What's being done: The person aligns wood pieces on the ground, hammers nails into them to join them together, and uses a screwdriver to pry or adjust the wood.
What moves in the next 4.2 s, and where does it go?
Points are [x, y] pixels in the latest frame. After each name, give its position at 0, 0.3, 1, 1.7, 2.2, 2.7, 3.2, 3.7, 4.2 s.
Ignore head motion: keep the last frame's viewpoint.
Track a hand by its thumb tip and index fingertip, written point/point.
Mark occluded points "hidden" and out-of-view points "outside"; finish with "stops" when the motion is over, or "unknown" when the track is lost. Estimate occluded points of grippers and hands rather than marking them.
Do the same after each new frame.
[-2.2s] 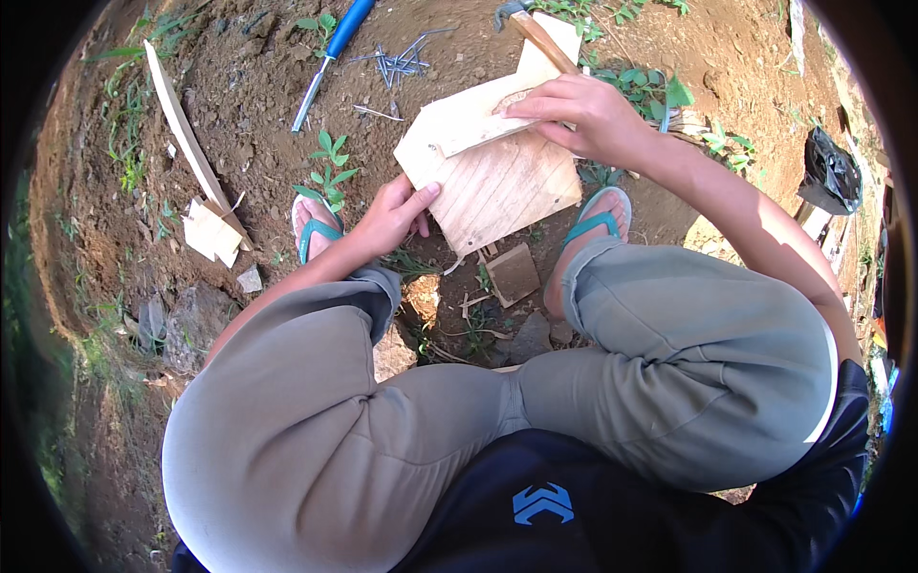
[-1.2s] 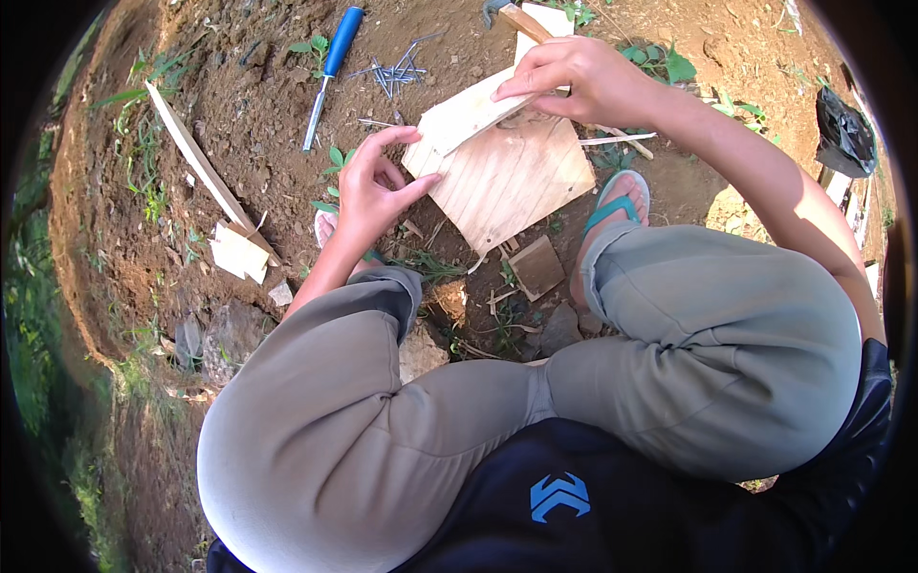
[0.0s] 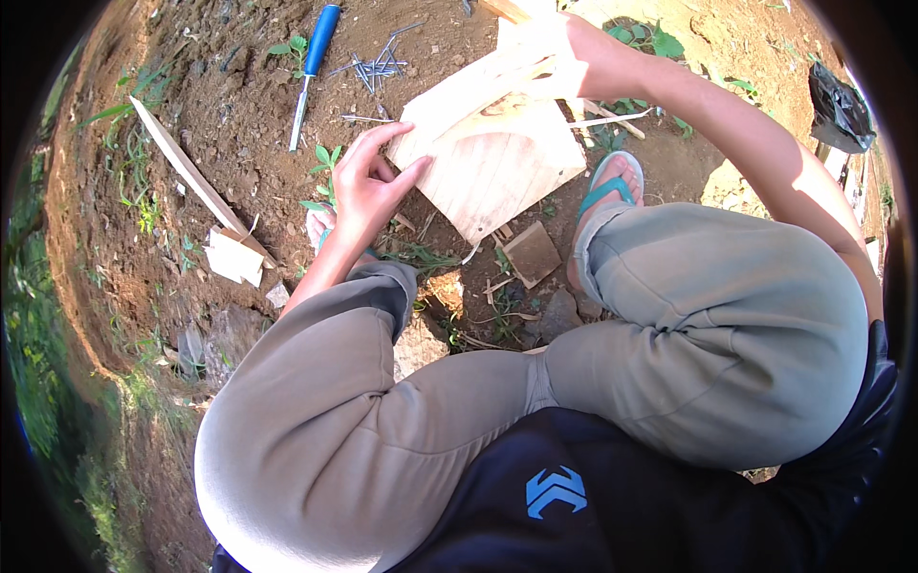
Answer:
narrow rectangular wood plank: [476, 93] [474, 94] [471, 98] [485, 96] [485, 95] outside outside stops
left hand: [423, 163]/[407, 128] [427, 163]/[413, 128] [421, 149]/[413, 128] [426, 152]/[419, 133] [430, 151]/[425, 129] stops
right hand: [526, 88]/[503, 68] [530, 88]/[513, 72] [531, 116]/[480, 75] [556, 84]/[527, 67] [558, 79]/[522, 65] [540, 7]/outside [449, 39]/[420, 48] [450, 38]/[423, 46] [424, 28]/[418, 22]

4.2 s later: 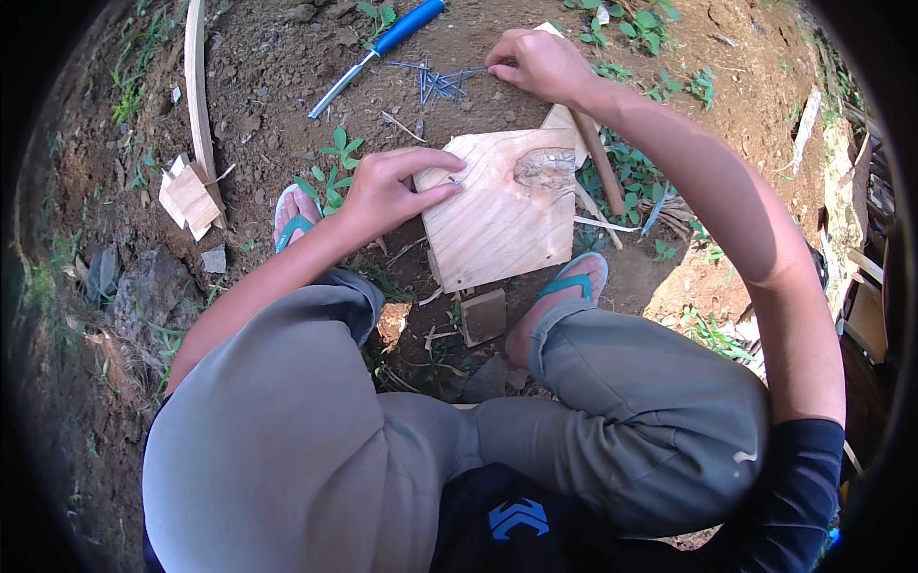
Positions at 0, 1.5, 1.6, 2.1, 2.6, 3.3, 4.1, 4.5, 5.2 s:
small metal nail: [476, 70] [452, 176] [451, 175] [470, 173] [514, 175] [554, 169] stops
left hand: [454, 189]/[459, 165] [441, 184]/[438, 145] stops
right hand: [498, 69]/[494, 60] [462, 184]/[468, 176] [460, 188]/[466, 177] [476, 184]/[483, 177] [524, 182]/[532, 185] [561, 178]/[571, 175] [557, 175]/[563, 171] stops

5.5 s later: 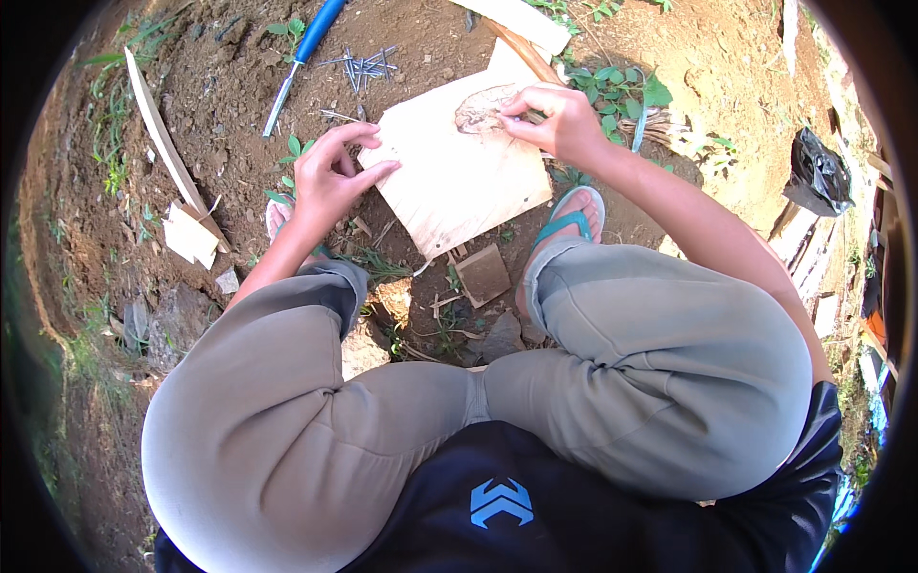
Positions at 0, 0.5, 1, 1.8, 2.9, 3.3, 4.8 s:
pentagonal wooden board: [459, 160] [455, 163] [455, 163] [455, 163] [452, 169] [441, 184] [421, 169]
small metal nail: [496, 115] [490, 105] [480, 104] [495, 99] [508, 109] [486, 147] [434, 61]
left hand: [388, 164]/[372, 126] [344, 110]/[351, 84] [480, 74]/[492, 68] [489, 99]/[501, 88] [492, 113]/[499, 106] [476, 145]/[481, 136] [426, 59]/[422, 55]
right hand: [509, 121]/[511, 114] [498, 111]/[501, 100] [495, 105]/[490, 97] [504, 112]/[496, 101] [502, 142]/[510, 119] [494, 172]/[507, 154] [474, 168]/[479, 137]

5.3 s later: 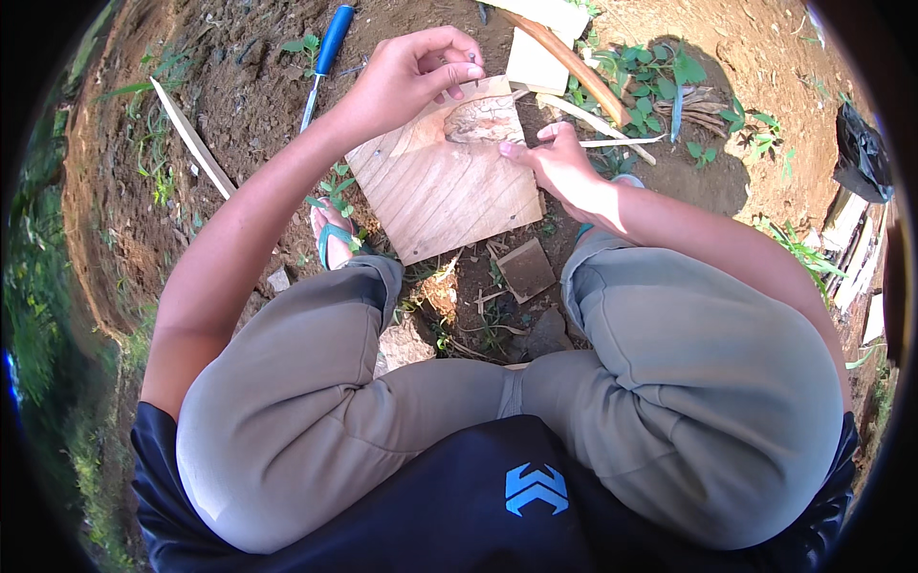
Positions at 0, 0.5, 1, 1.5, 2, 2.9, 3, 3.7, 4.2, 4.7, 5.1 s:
blue-handled chisel: [321, 70] [321, 70] [321, 70] [321, 70] [321, 70] [321, 70] [321, 70] [321, 70] [326, 69] [330, 75] outside
small metal nail: [480, 66] [491, 96] [491, 106] [493, 106] [494, 108] [498, 112] [498, 112] [497, 117] [506, 125] [507, 123] [511, 119]
left hand: [474, 72]/[475, 70] [487, 98]/[499, 96] [484, 107]/[497, 106] [486, 104]/[496, 105] [486, 104]/[497, 105] [486, 111]/[502, 109] [486, 112]/[503, 110] [487, 123]/[501, 117] [494, 123]/[504, 120] [494, 124]/[503, 118] [501, 119]/[511, 113]
right hand: [498, 147]/[538, 136] [499, 144]/[526, 129] [498, 147]/[524, 130] [498, 147]/[521, 129] [497, 147]/[523, 127] [504, 150]/[524, 115] [504, 147]/[524, 112] [561, 60]/[555, 49] [375, 20]/[339, 16] [363, 23]/[347, 20] outside/[556, 2]

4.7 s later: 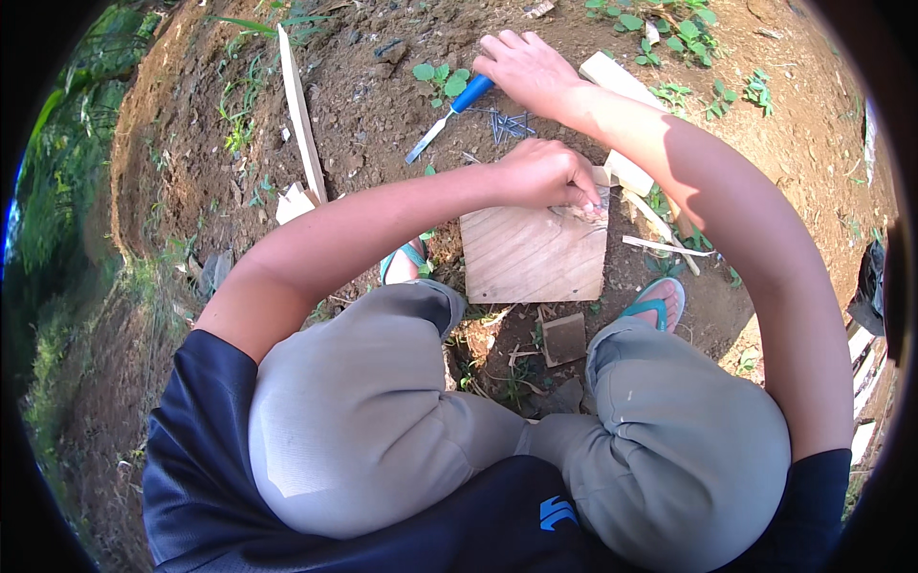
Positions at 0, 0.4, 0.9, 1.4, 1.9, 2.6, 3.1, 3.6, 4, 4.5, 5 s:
blue-handled chisel: [456, 107] [626, 78] [617, 232] [582, 201] [566, 199] [567, 198] stops
small metal nail: [594, 209] [598, 206] [588, 195] [589, 196] [587, 194] [586, 192] [588, 188] [588, 183] [580, 182] [573, 190] [573, 190]
left hand: [583, 206]/[591, 204] [590, 204]/[599, 201] [575, 188]/[590, 190] [582, 194]/[591, 192] [577, 190]/[588, 191] [578, 189]/[587, 190] [580, 187]/[590, 186] [577, 181]/[588, 183] [569, 180]/[579, 179] [566, 187]/[576, 190] [561, 183]/[573, 191]
right hand: [500, 72]/[487, 63] [672, 115]/[662, 114] [666, 249]/[650, 226] [632, 223]/[621, 197] [621, 209]/[611, 197] [619, 212]/[610, 205] [623, 210]/[613, 198] stops

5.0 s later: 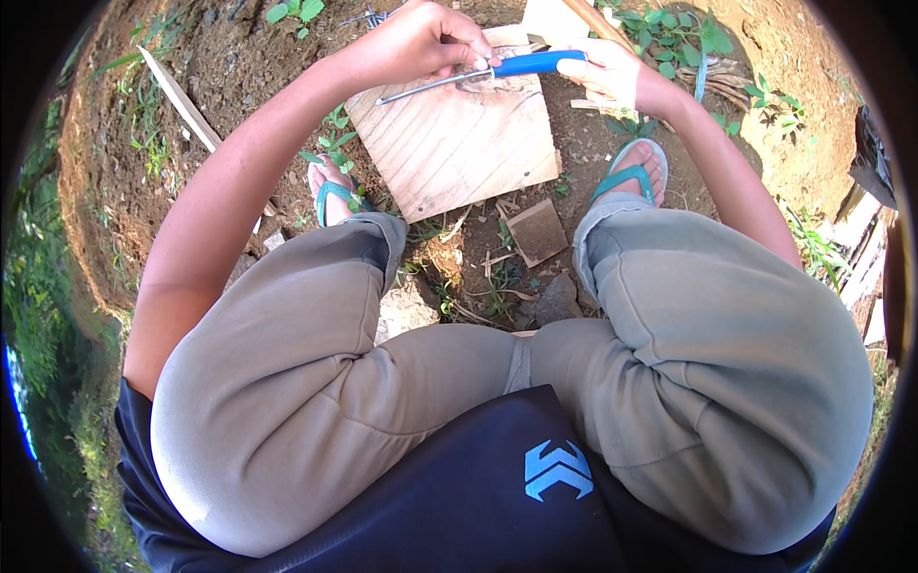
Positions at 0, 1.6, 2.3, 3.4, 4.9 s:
blue-handled chisel: [495, 69] [538, 135] [605, 153] [633, 126] [633, 126]
wooden-handled claw hammer: [597, 23] [597, 23] [597, 23] outside [574, 80]
left hand: [471, 58]/[488, 62] [468, 54]/[479, 56] [472, 55]/[485, 55] [481, 73]/[498, 64] [474, 64]/[482, 58]
right hand: [562, 71]/[552, 63] [598, 118]/[575, 112] [651, 137]/[644, 140] [586, 38]/[610, 13] [624, 141]/[619, 110]

